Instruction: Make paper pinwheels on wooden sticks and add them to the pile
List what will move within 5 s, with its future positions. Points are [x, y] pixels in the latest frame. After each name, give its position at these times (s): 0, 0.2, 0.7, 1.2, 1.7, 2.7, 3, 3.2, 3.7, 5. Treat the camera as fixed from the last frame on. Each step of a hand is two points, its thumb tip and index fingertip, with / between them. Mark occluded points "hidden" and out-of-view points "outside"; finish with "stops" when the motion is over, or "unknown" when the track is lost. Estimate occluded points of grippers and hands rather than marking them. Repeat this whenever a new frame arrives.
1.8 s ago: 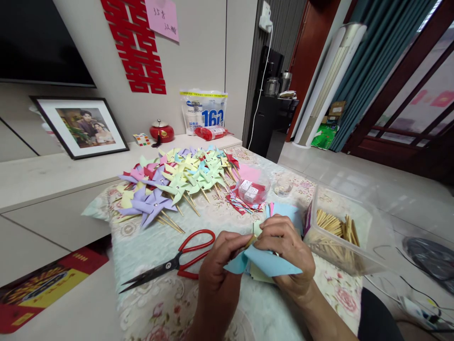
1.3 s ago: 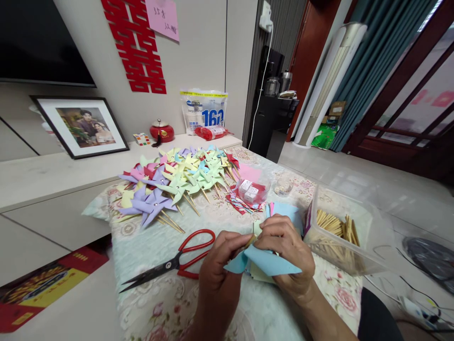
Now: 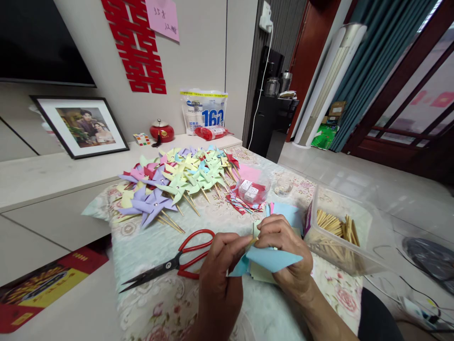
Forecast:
light blue paper pinwheel on a wooden stick: [260, 260] [261, 261] [262, 261] [263, 261] [255, 249] [256, 228] [256, 229] [256, 230] [239, 222] [245, 225]
left hand: [237, 259]/[253, 240] [233, 262]/[252, 241] [233, 267]/[252, 247] [235, 266]/[252, 249] [240, 255]/[253, 262] [256, 250]/[253, 249] [255, 250]/[254, 250] [256, 251]/[255, 251] [243, 244]/[240, 241] [250, 248]/[246, 247]
right hand: [265, 245]/[256, 250] [268, 247]/[257, 250] [269, 248]/[257, 245] [268, 251]/[259, 247] [260, 243]/[261, 243] [269, 222]/[261, 213] [267, 222]/[258, 218] [266, 222]/[258, 222] [256, 227]/[255, 226] [249, 234]/[251, 236]

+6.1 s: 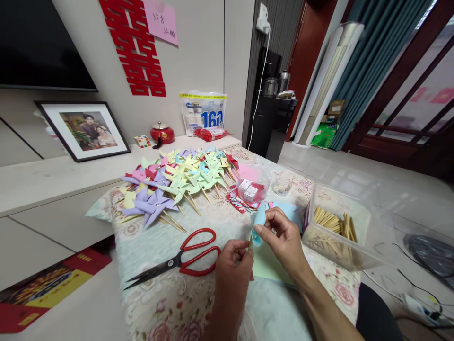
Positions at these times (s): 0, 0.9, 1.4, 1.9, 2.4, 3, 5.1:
light blue paper pinwheel on a wooden stick: [258, 225] [204, 214] [233, 138] [232, 134] [229, 139] [231, 148] [222, 155]
left hand: [255, 248]/[249, 249] [223, 231]/[217, 229] [233, 232]/[232, 224] [259, 240]/[254, 239] stops
right hand: [257, 226]/[261, 228] [237, 259]/[240, 265] [241, 179]/[244, 185] [241, 161]/[244, 159] [236, 163]/[238, 162] [243, 168]/[247, 170] [233, 173]/[235, 171]

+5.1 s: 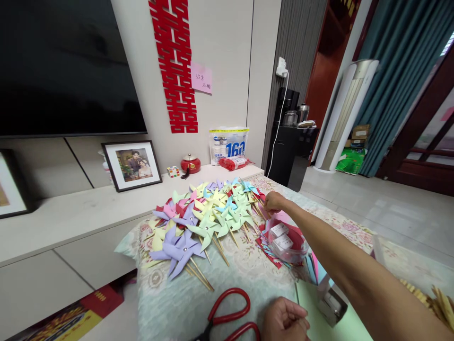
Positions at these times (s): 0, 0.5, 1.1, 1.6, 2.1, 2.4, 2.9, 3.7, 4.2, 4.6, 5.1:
light blue paper square: [321, 271] [321, 271] [321, 271] [321, 271] [321, 271] [321, 271] [321, 271] [349, 274] [354, 272] [364, 278] outside
right hand: [262, 210]/[264, 207] [262, 213]/[264, 209] [267, 206]/[270, 207] [355, 324]/[346, 327] [356, 265]/[346, 263] [325, 254]/[323, 248] [323, 254]/[319, 248] [336, 260]/[331, 253] [349, 254]/[335, 245] [354, 260]/[350, 256] [328, 318]/[328, 310]

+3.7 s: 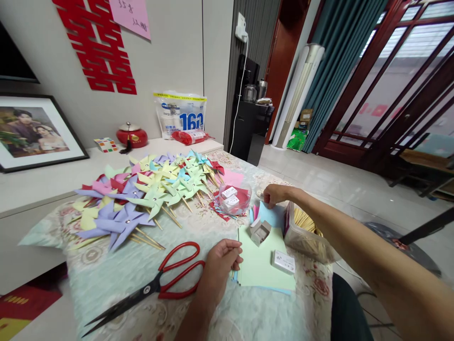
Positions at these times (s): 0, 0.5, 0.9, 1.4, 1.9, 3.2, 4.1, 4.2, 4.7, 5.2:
light blue paper square: [272, 213] [272, 209] [262, 202] [237, 250] [235, 249] [219, 308] [210, 315] [210, 315] [217, 311] [219, 313]
left hand: [242, 250]/[240, 247] [242, 249]/[241, 247] [236, 241]/[234, 241] [208, 231]/[224, 230] [232, 247]/[229, 236] [209, 322]/[206, 324] outside/[228, 331] outside/[228, 332] outside/[225, 328] outside/[205, 336]
right hand: [268, 208]/[266, 205] [275, 202]/[268, 198] [269, 200]/[268, 198] [247, 238]/[251, 235] [243, 252]/[241, 230] [232, 308]/[219, 281] [234, 318]/[227, 329] [234, 317]/[229, 327] outside/[230, 325] [262, 340]/[242, 322]

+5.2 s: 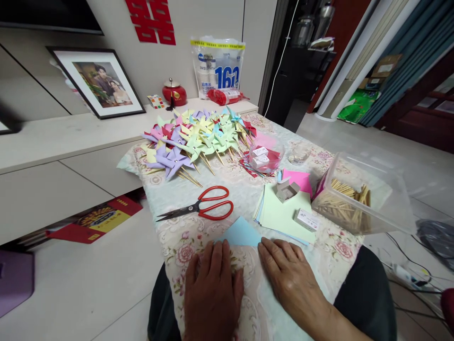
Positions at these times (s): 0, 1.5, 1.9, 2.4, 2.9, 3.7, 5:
light blue paper square: [241, 234] [251, 241] [251, 260] [243, 251] [241, 249] [240, 247] [245, 249]
left hand: [234, 267]/[229, 245] [234, 255]/[241, 247] [238, 271]/[246, 262] [236, 276]/[244, 261] [229, 269]/[233, 251] [237, 271]/[242, 255] [233, 290]/[242, 259]
right hand: [273, 263]/[258, 247] [265, 256]/[258, 236] [267, 262]/[257, 263] [256, 263]/[249, 257] [251, 248]/[244, 236] [253, 248]/[244, 236] [261, 280]/[252, 259]

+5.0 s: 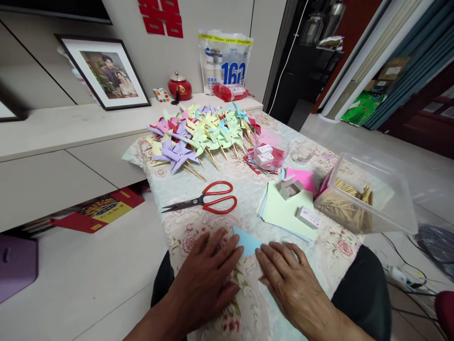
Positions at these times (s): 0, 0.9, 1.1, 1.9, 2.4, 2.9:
light blue paper square: [248, 242] [244, 241] [244, 240] [243, 240] [247, 258] [230, 252]
left hand: [235, 281]/[244, 252] [228, 256]/[238, 238] [229, 254]/[238, 237] [223, 247]/[222, 223] [237, 255]/[241, 255] [229, 246]/[228, 237]
right hand: [263, 272]/[255, 252] [261, 256]/[258, 258] [255, 255]/[259, 261] [267, 240]/[267, 251] [259, 251]/[261, 260] [218, 202]/[214, 202]

